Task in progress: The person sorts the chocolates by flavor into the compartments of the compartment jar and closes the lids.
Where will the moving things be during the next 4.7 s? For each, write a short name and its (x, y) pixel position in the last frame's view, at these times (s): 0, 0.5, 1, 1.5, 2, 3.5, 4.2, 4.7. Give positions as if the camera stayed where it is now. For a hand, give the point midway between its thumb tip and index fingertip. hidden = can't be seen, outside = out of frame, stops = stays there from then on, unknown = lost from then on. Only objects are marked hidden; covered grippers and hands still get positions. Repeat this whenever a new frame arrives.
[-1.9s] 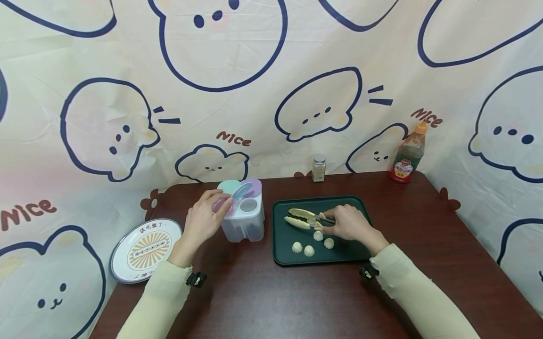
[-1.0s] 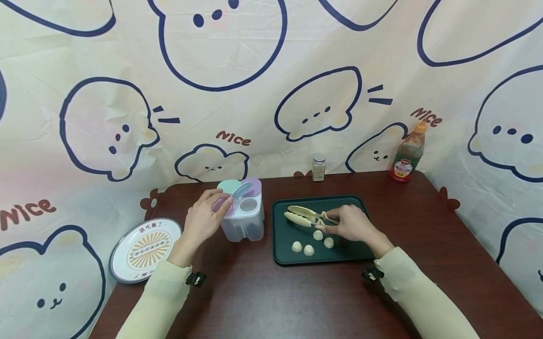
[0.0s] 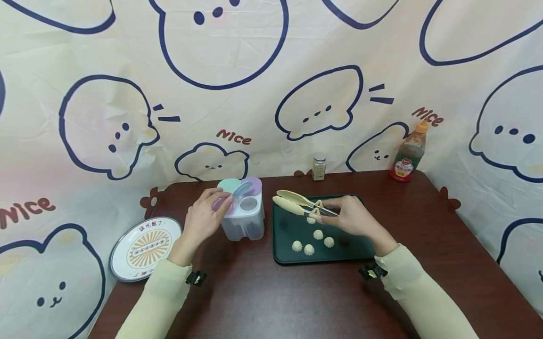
cream-tipped metal tongs: (315, 208) (307, 204) (295, 205) (291, 206) (294, 206) (320, 211) stops
dark chocolate: (284, 199) (273, 194) (259, 195) hidden hidden hidden hidden hidden
right hand: (311, 213) (303, 208) (291, 209) (286, 211) (288, 210) (315, 214) stops

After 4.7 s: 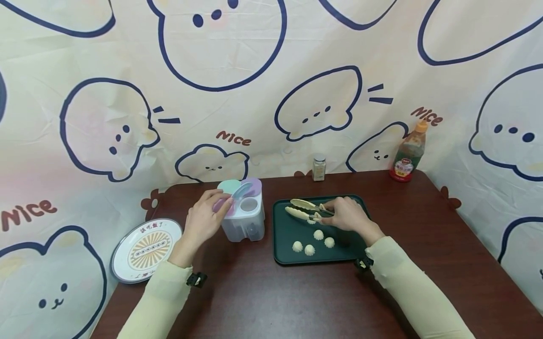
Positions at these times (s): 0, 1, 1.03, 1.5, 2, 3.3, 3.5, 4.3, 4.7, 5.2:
cream-tipped metal tongs: (319, 213) (317, 213) (317, 213) (319, 211) (316, 207) (291, 206) (290, 206) (301, 205) (321, 208) (343, 215)
dark chocolate: (297, 209) (295, 207) (295, 208) (293, 204) (284, 196) hidden hidden hidden hidden hidden
right hand: (315, 215) (313, 216) (313, 216) (314, 215) (310, 211) (286, 210) (284, 210) (296, 209) (315, 211) (340, 217)

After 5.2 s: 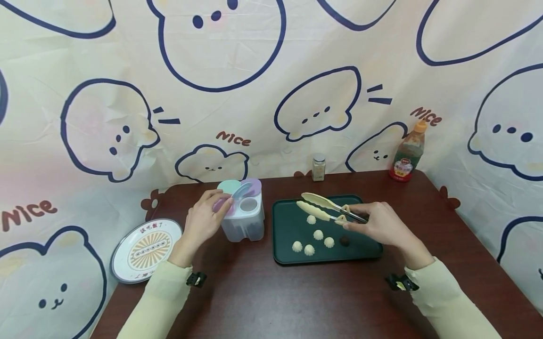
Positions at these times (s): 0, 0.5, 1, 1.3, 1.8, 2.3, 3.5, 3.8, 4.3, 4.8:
cream-tipped metal tongs: (343, 215) (361, 225) (375, 236) (379, 241) (382, 245) (383, 246) (364, 231) (354, 224) (338, 216) (318, 208)
dark chocolate: (344, 242) (344, 242) (344, 242) (344, 242) (344, 242) (346, 239) (325, 221) (316, 211) (299, 202) (279, 195)
right hand: (339, 217) (358, 227) (371, 239) (374, 244) (377, 249) (376, 250) (358, 236) (350, 227) (334, 219) (314, 211)

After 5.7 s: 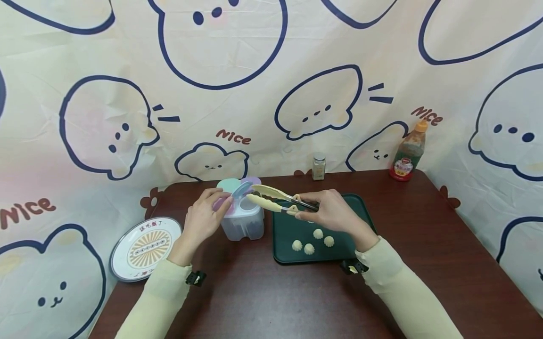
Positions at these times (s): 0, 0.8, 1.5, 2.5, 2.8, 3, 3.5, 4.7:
cream-tipped metal tongs: (294, 204) (290, 206) (302, 202) (336, 199) (347, 200) (356, 200) (374, 202) (396, 209)
right hand: (289, 208) (285, 209) (297, 207) (333, 200) (345, 199) (353, 200) (372, 203) (395, 209)

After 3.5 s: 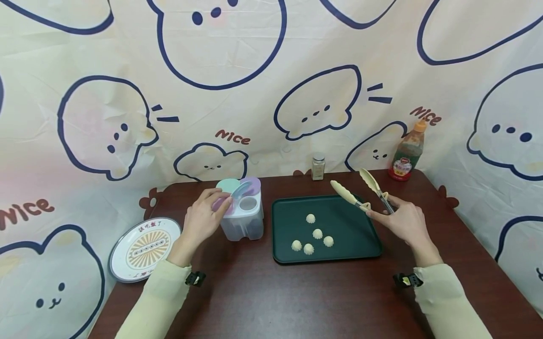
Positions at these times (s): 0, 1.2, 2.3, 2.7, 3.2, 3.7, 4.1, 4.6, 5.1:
cream-tipped metal tongs: (374, 202) (396, 209) (394, 219) (399, 220) stops
right hand: (371, 203) (394, 209) (394, 225) (397, 216) (395, 205) (376, 198) (355, 197) (333, 194) (314, 193)

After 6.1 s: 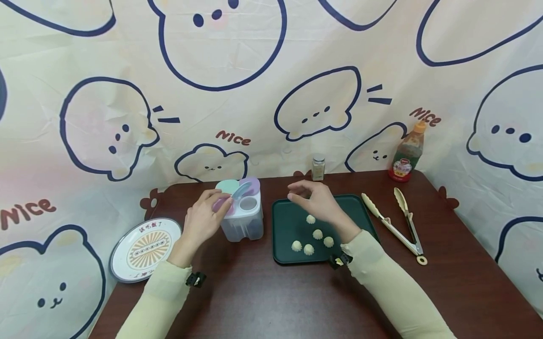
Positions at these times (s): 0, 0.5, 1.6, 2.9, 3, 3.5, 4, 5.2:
light blue jar lid: (242, 190) (242, 190) (243, 189) (243, 195) (243, 195) (246, 202) stops
right hand: (283, 192) (268, 190) (247, 187) (247, 189) (248, 191) (249, 197) stops

